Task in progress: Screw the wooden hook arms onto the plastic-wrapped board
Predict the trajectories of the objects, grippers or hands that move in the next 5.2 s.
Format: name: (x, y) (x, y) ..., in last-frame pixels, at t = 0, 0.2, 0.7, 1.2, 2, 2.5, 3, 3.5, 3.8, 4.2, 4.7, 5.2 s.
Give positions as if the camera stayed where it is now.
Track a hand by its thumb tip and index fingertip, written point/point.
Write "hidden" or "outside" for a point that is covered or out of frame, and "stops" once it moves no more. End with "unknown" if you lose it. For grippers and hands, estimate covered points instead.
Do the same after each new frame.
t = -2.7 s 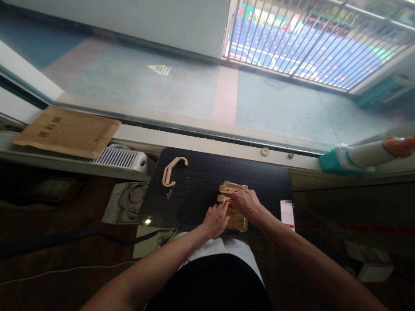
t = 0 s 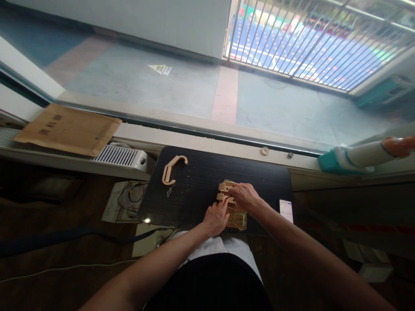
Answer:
right hand: (233, 194)/(231, 197) (233, 196)/(233, 198) (234, 194)/(232, 197) (232, 197)/(229, 196) (231, 199)/(235, 203) (231, 197)/(230, 197) (233, 197)/(229, 197) (233, 198)/(232, 200) (232, 200)/(232, 204) (231, 198)/(228, 197) (232, 198)/(231, 199) (233, 200)/(238, 205)

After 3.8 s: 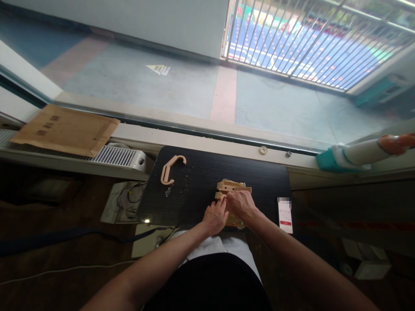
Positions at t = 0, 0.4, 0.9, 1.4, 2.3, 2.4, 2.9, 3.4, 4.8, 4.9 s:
right hand: (230, 199)/(230, 203) (229, 196)/(226, 196) (230, 197)/(229, 198) (232, 198)/(236, 204) (234, 199)/(233, 203) (232, 198)/(234, 202) (232, 198)/(231, 200) (233, 196)/(227, 197) (232, 195)/(235, 197) (233, 196)/(236, 198)

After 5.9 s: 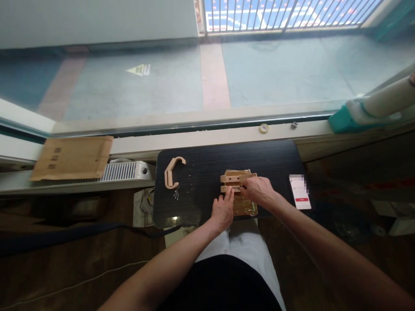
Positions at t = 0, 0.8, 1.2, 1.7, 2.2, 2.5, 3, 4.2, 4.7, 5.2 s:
left hand: (229, 206)/(233, 190) (229, 205)/(234, 189) (230, 205)/(234, 189) (229, 206)/(234, 189) (228, 204)/(234, 188) (231, 203)/(234, 187) stops
right hand: (242, 186)/(246, 190) (240, 188)/(244, 187) (242, 187)/(246, 187) (243, 186)/(247, 186) (246, 191)/(249, 193) (251, 186)/(252, 187) (243, 188)/(240, 188) (239, 189)/(236, 188) stops

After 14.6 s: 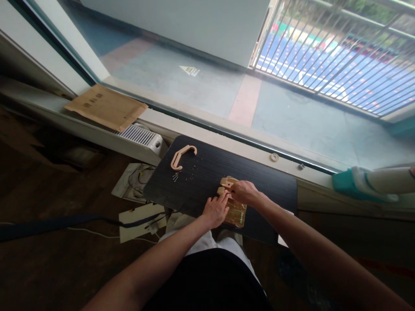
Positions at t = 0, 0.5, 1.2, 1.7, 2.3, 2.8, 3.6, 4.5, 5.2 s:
left hand: (228, 208)/(229, 195) (227, 208)/(229, 196) (228, 209)/(228, 196) (227, 209)/(229, 196) (221, 201)/(223, 197) (226, 198)/(226, 192) stops
right hand: (231, 192)/(233, 195) (230, 192)/(232, 195) (229, 192)/(230, 195) (230, 193)/(231, 193) (235, 193)/(232, 193) (239, 195)/(237, 194) (238, 197)/(236, 196) (233, 196)/(234, 198) (230, 191)/(233, 191)

